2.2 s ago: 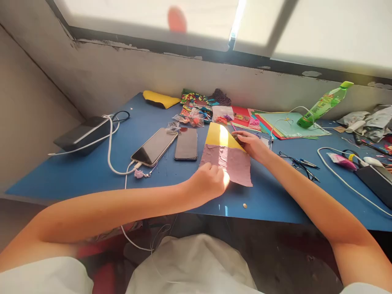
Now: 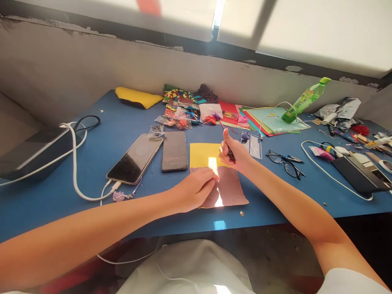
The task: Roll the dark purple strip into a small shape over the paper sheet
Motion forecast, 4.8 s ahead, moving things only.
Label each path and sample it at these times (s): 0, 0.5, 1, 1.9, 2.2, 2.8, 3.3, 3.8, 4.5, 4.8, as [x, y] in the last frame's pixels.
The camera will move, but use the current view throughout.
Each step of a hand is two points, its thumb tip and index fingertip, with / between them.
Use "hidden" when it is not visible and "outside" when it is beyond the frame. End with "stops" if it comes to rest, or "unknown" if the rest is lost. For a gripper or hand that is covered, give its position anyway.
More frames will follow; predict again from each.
dark purple clay strip: [230, 154] [213, 159] [212, 165] [213, 171] [214, 166] [219, 151] [219, 162] [219, 162] [222, 160] [228, 151]
left hand: [212, 179]/[219, 187] [208, 148]/[218, 168] [219, 158]/[211, 171] [222, 160]/[216, 175] [224, 163]/[215, 176] [207, 144]/[213, 173] [219, 170]/[214, 179] [211, 152]/[213, 174] [216, 169]/[215, 184] [214, 155]/[213, 184]
right hand: [224, 122]/[228, 152] [206, 165]/[198, 149] [209, 157]/[216, 164] [208, 169]/[198, 160] [213, 163]/[214, 160] [230, 142]/[224, 125] [218, 159]/[218, 159] [225, 154]/[226, 149] [226, 147]/[227, 143] [246, 135]/[247, 134]

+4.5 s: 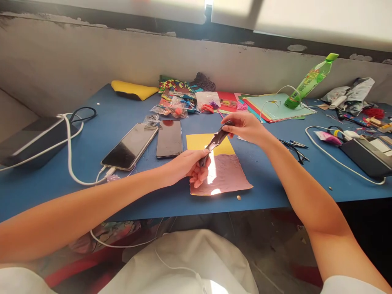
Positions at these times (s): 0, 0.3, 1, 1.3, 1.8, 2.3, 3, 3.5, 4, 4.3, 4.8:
dark purple clay strip: [215, 142] [220, 129] [210, 143] [218, 132] [203, 149] [207, 147] [212, 144] [206, 151] [219, 135] [208, 146] [206, 147]
left hand: [209, 151]/[208, 166] [205, 135]/[205, 165] [214, 139]/[206, 159] [208, 144]/[204, 161] [201, 129]/[207, 163] [211, 144]/[209, 158] [200, 127]/[207, 158] [216, 145]/[206, 163] [208, 146]/[205, 162] [199, 126]/[208, 161] [216, 147]/[202, 162]
right hand: [219, 129]/[222, 126] [236, 109]/[240, 111] [203, 141]/[209, 142] [222, 120]/[230, 113] [201, 156]/[196, 141] [205, 147]/[206, 144] [216, 132]/[219, 130] [205, 145]/[206, 146] [227, 120]/[230, 121] [211, 138]/[204, 128] [203, 147]/[205, 147]

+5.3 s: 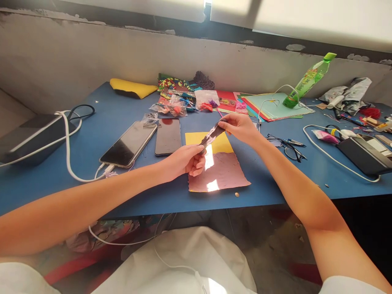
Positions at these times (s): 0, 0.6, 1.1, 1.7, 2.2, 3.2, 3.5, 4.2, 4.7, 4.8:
dark purple clay strip: [213, 135] [205, 146] [200, 149] [207, 144] [218, 128] [202, 144] [210, 138] [199, 144] [203, 142] [204, 140]
left hand: [205, 147]/[202, 158] [208, 138]/[202, 157] [210, 161]/[203, 162] [205, 149]/[204, 159] [208, 142]/[199, 160] [206, 148]/[204, 163] [203, 149]/[204, 161] [197, 127]/[202, 162] [206, 142]/[200, 158] [205, 143]/[201, 158]
right hand: [214, 124]/[219, 125] [203, 134]/[204, 132] [199, 148]/[193, 151] [207, 140]/[209, 140] [230, 105]/[236, 104] [201, 142]/[204, 144] [212, 128]/[216, 129] [194, 144]/[190, 137] [198, 141]/[205, 142] [201, 137]/[207, 139]

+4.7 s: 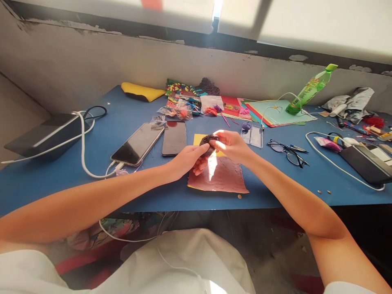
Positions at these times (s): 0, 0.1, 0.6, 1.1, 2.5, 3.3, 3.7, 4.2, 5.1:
dark purple clay strip: [209, 144] [210, 143] [218, 135] [205, 145] [209, 148] [211, 147] [214, 145] [224, 136] [213, 144]
left hand: [211, 144]/[206, 159] [210, 145]/[207, 159] [208, 140]/[206, 160] [217, 143]/[207, 162] [219, 148]/[209, 165] [205, 127]/[211, 160] [217, 144]/[215, 163] [216, 146]/[206, 165] [216, 149]/[209, 164]
right hand: [205, 143]/[210, 144] [207, 140]/[213, 141] [228, 119]/[234, 119] [205, 149]/[198, 145] [208, 146]/[206, 150] [212, 148]/[204, 129] [207, 149]/[208, 150] [230, 120]/[235, 124] [214, 136]/[214, 139]

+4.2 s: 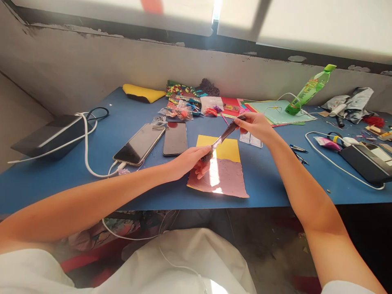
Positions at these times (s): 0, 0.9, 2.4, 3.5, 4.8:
dark purple clay strip: [224, 136] [213, 143] [211, 148] [221, 130] [210, 148]
left hand: [216, 146]/[207, 164] [216, 148]/[209, 164] [221, 159]/[206, 169] [217, 140]/[207, 163] [215, 131]/[207, 154]
right hand: [230, 120]/[235, 124] [214, 135]/[214, 139] [202, 154]/[207, 157] [232, 113]/[231, 114] [201, 149]/[212, 148]

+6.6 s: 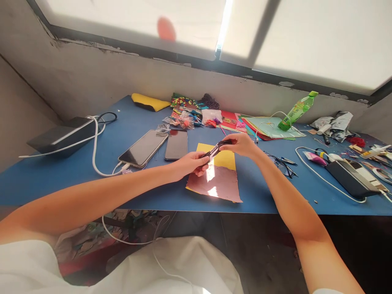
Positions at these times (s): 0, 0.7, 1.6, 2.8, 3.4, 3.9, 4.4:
dark purple clay strip: [216, 149] [209, 153] [219, 147] [210, 156] [214, 149] [208, 147] [204, 154]
yellow sheet with mauve layer: [215, 172] [215, 172] [215, 172] [215, 172] [210, 159] [211, 164] [215, 172]
left hand: [215, 159]/[208, 163] [216, 151]/[211, 162] [216, 153]/[210, 164] [217, 153]/[208, 165] [218, 164]/[209, 166] [214, 166]/[205, 166] [212, 156]/[206, 158]
right hand: [217, 147]/[220, 147] [207, 159]/[204, 150] [224, 139]/[227, 138] [207, 157]/[209, 157] [215, 143]/[220, 145] [215, 149]/[221, 155] [204, 163]/[219, 175]

